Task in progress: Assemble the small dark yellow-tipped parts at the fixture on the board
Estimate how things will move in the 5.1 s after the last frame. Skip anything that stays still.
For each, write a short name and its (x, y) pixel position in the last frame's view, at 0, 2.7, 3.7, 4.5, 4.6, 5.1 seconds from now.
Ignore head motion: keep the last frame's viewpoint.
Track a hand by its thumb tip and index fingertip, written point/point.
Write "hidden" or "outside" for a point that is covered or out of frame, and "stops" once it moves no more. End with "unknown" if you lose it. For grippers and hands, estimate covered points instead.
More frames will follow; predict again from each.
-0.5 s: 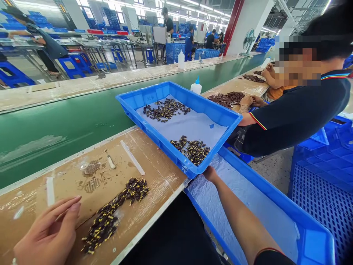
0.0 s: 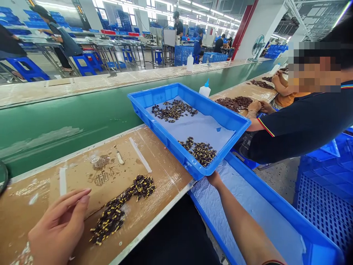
small dark yellow-tipped part: hidden (93, 153) (90, 159) (86, 151) (84, 149) (82, 151)
small dark plastic cap: hidden hidden (54, 190) (55, 190) (52, 189) (39, 195)
right hand: (202, 171)/(204, 169) (87, 154)/(97, 150) (92, 157)/(88, 158) (92, 153)/(86, 150) (91, 151)/(83, 148) (86, 153)/(86, 151)

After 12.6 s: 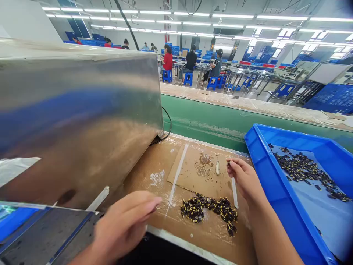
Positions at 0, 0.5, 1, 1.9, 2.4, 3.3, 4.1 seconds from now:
small dark yellow-tipped part: (228, 160) (209, 153) (208, 153) (213, 148) (205, 169) (206, 173) (201, 171)
small dark plastic cap: hidden (195, 160) (196, 162) (194, 159) (193, 160) (197, 164) (198, 167)
right hand: (229, 161)/(225, 162) (211, 154)/(208, 152) (210, 155)/(206, 152) (219, 152)/(218, 150) (208, 168)/(207, 164) (208, 175)/(208, 171) (203, 178)/(202, 170)

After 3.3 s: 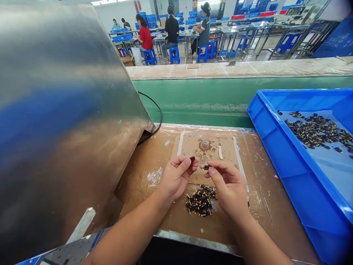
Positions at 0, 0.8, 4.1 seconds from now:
small dark yellow-tipped part: (206, 167) (199, 166) hidden
right hand: (209, 169)/(208, 164) (203, 173)/(200, 166) outside

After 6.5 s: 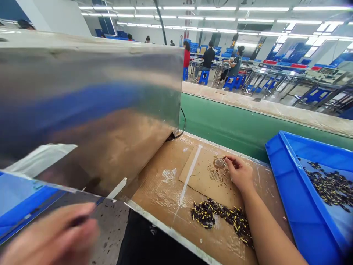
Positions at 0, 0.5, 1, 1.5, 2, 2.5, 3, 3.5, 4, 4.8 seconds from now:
small dark yellow-tipped part: (224, 158) (224, 160) (225, 157) (239, 162) (233, 186) (225, 180) (218, 180) (217, 178) (219, 178) (220, 179)
small dark plastic cap: hidden (212, 163) (203, 160) (204, 162) (209, 166) (214, 171) (215, 171) (215, 174) (218, 176) (219, 178)
right hand: (226, 160)/(225, 158) (226, 160)/(223, 158) (231, 158)/(229, 156) (240, 162)/(242, 160) (235, 183)/(234, 182) (226, 182)/(226, 180) (219, 186)/(219, 179) (217, 185)/(218, 178) (221, 185)/(220, 179) (223, 187)/(223, 182)

